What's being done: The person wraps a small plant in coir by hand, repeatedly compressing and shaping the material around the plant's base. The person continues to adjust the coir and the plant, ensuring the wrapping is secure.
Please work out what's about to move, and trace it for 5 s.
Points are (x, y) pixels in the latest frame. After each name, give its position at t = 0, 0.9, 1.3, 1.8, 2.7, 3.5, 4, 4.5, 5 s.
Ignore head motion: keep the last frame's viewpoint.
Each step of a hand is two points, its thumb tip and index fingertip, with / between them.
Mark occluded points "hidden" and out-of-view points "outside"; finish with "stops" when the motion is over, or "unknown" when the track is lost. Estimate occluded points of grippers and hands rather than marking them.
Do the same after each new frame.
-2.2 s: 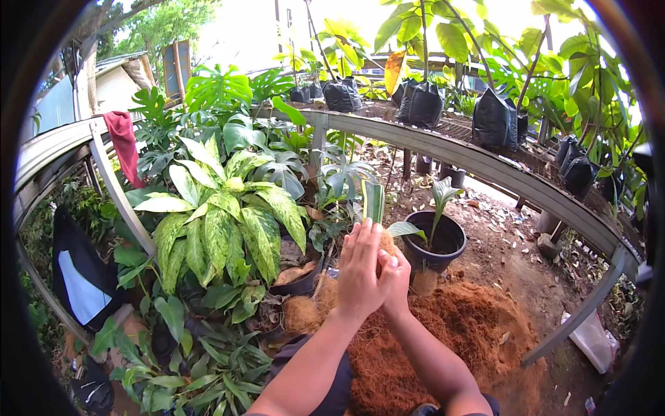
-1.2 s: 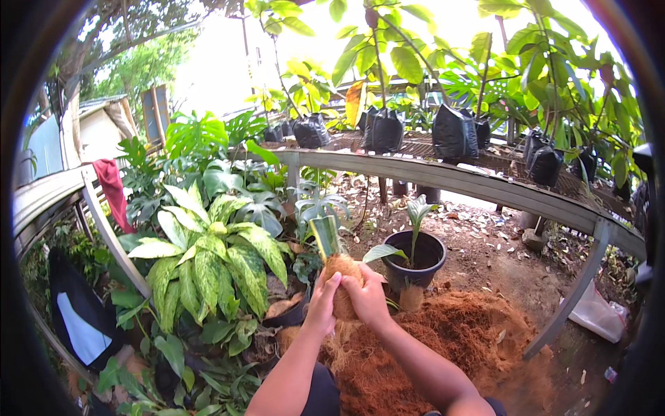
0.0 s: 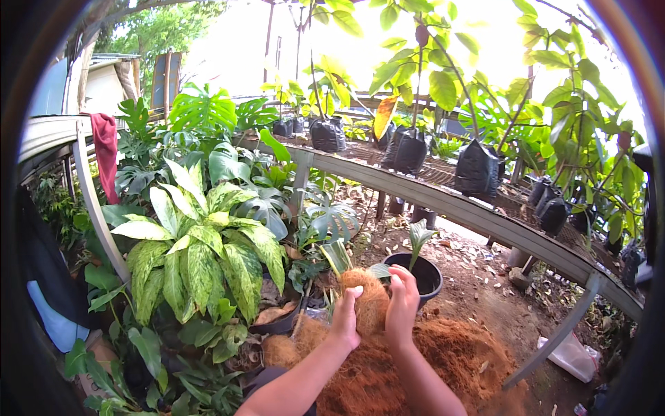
small striped plant wrapped in a coir ball: (362, 295) (360, 301) (368, 306) (369, 314) (389, 321) (387, 326) (391, 325) (391, 329) (407, 324)
left hand: (357, 287)/(368, 284) (355, 293)/(371, 298) (364, 295)/(382, 301) (362, 301)/(382, 305) (394, 319)/(398, 316) (387, 320)/(399, 320) (399, 337)/(401, 327) (395, 339)/(397, 327) (377, 310)/(361, 295)
right hand: (390, 282)/(385, 275) (371, 322)/(379, 298) (391, 320)/(388, 294) (391, 330)/(389, 299) (410, 313)/(393, 304) (407, 317)/(400, 306) (398, 326)/(404, 299) (392, 330)/(385, 317) (417, 314)/(412, 309)

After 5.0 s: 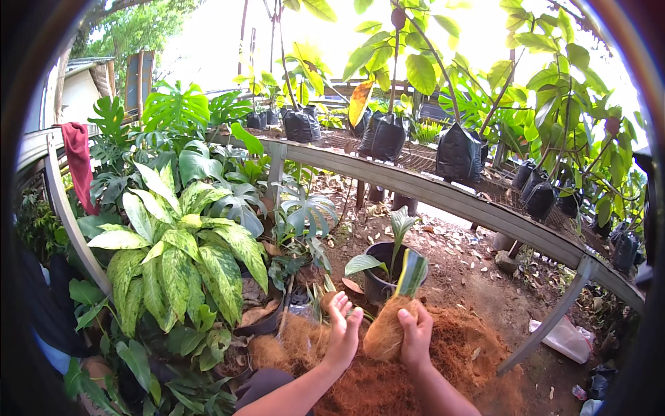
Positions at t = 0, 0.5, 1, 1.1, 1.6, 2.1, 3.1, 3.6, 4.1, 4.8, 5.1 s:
small striped plant wrapped in a coir ball: (392, 322) (394, 325) (383, 331) (383, 327) (379, 316) (380, 319) (374, 315) (371, 310) (374, 312) (373, 318) (374, 321)
left hand: (359, 309)/(342, 293) (381, 337)/(394, 318) (382, 345)/(394, 331) (385, 339)/(393, 326) (388, 330)/(388, 316) (387, 330)/(389, 320) (381, 318)/(381, 309) (373, 317)/(385, 319) (374, 313)/(387, 315) (368, 317)/(385, 316) (369, 321)/(389, 319)
right hand: (402, 312)/(396, 307) (400, 313)/(391, 310) (385, 319)/(378, 303) (388, 315)/(385, 302) (394, 323)/(394, 295) (394, 321)/(386, 305) (420, 315)/(421, 291) (378, 337)/(377, 317) (384, 339)/(384, 318) (383, 347)/(400, 309) (381, 358)/(395, 316)

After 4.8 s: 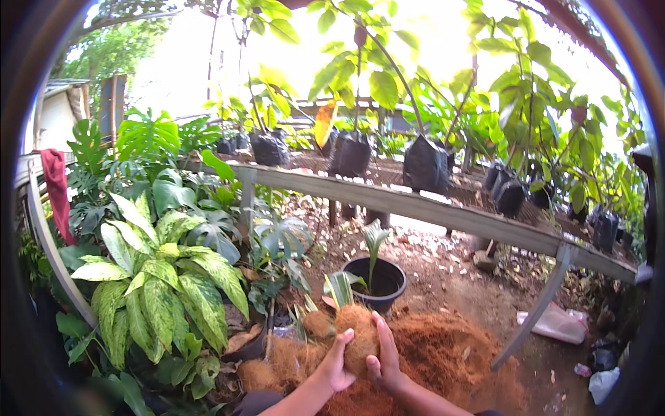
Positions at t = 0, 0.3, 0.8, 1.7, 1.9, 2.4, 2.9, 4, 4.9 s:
small striped plant wrapped in a coir ball: (355, 331) (356, 334) (344, 328) (252, 302) (245, 304) (242, 297) (242, 299) (232, 301) (268, 296)
tuft of loose coir fibre: hidden hidden hidden (300, 381) (300, 381) (305, 369) (298, 359) (288, 341) (312, 321)
left hand: (350, 330)/(367, 328) (351, 334)/(371, 330) (340, 334)/(357, 326) (253, 302)/(255, 295) (248, 304)/(249, 296) (246, 296)/(243, 289) (249, 300)/(241, 292) (237, 299)/(233, 294) (272, 293)/(266, 288)
right hand: (368, 358)/(380, 320) (368, 368)/(375, 326) (353, 372)/(361, 326) (338, 398)/(342, 396) (313, 402)/(305, 393) (324, 374)/(323, 375) (307, 374)/(308, 375) (298, 326)/(299, 325) (317, 314)/(323, 288)

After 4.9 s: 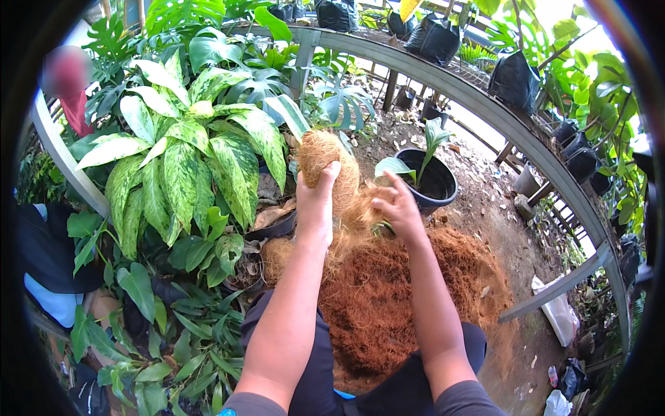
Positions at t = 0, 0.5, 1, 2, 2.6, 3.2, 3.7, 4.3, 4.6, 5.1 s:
small striped plant wrapped in a coir ball: (325, 166) (288, 171) (342, 175) (434, 228) (384, 212) (381, 214) stops
tuft of loose coir fibre: (366, 206) (345, 192) (345, 181) (438, 224) (378, 208) (373, 207) hidden hidden hidden hidden
left hand: (334, 163)/(322, 157) (296, 170)/(283, 162) (348, 176)/(359, 181) (445, 251)/(439, 227) (402, 226)/(396, 209) (398, 232)/(390, 213) (388, 228)/(388, 212) (357, 201)/(382, 209) (355, 201)/(380, 207) (355, 199)/(382, 200)
right hand: (373, 199)/(385, 171) (345, 178)/(360, 155) (348, 210)/(370, 163) (452, 240)/(450, 217) (390, 223)/(402, 201) (386, 230)/(394, 212) (380, 229)/(383, 206) (366, 235)/(375, 202) (380, 231)/(382, 198) (399, 209)/(392, 189)

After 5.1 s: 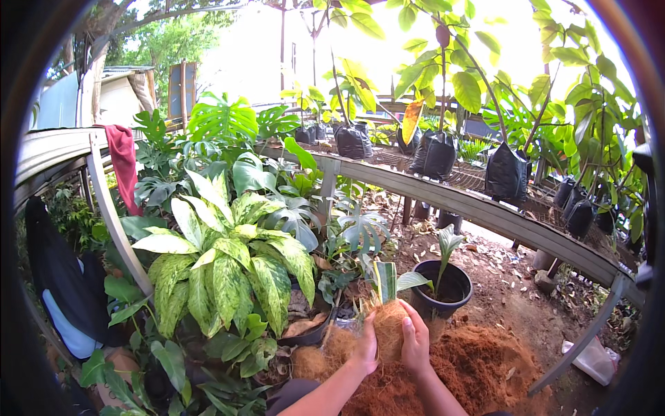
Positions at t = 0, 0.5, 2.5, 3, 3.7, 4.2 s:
small striped plant wrapped in a coir ball: (389, 322) (388, 326) (451, 331) (424, 331) (407, 326) (400, 322)
left hand: (372, 312)/(395, 311) (373, 314)/(396, 315) (449, 329)/(444, 314) (411, 328)/(418, 317) (413, 342)/(400, 312) (408, 339)/(394, 307)
right hand: (405, 318)/(401, 302) (403, 324)/(397, 308) (445, 335)/(452, 322) (421, 337)/(430, 317) (442, 321)/(438, 303) (394, 337)/(401, 316)

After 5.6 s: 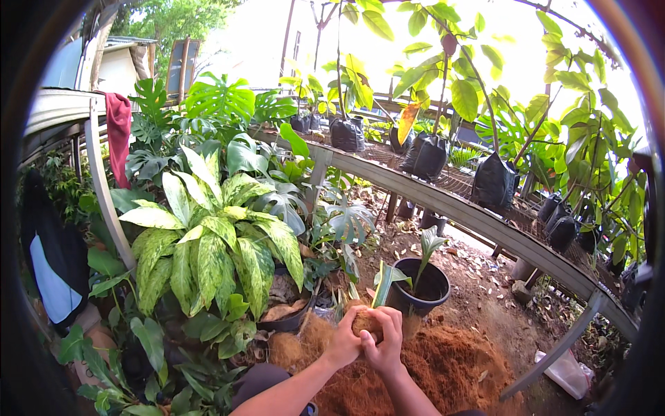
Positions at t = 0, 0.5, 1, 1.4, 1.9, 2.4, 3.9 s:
small striped plant wrapped in a coir ball: (370, 317) (371, 315) (374, 316) (367, 314) (358, 301) (364, 306) (323, 296)
left hand: (376, 335)/(368, 312) (375, 329)/(361, 295) (376, 332)/(368, 309) (378, 328)/(366, 304) (367, 315)/(355, 297) (371, 319)/(361, 299) (328, 294)/(319, 277)
right hand: (360, 332)/(371, 312) (362, 326)/(371, 310) (369, 326)/(381, 304) (358, 328)/(370, 304) (352, 335)/(363, 306) (378, 310)/(378, 291) (353, 399)/(359, 396)

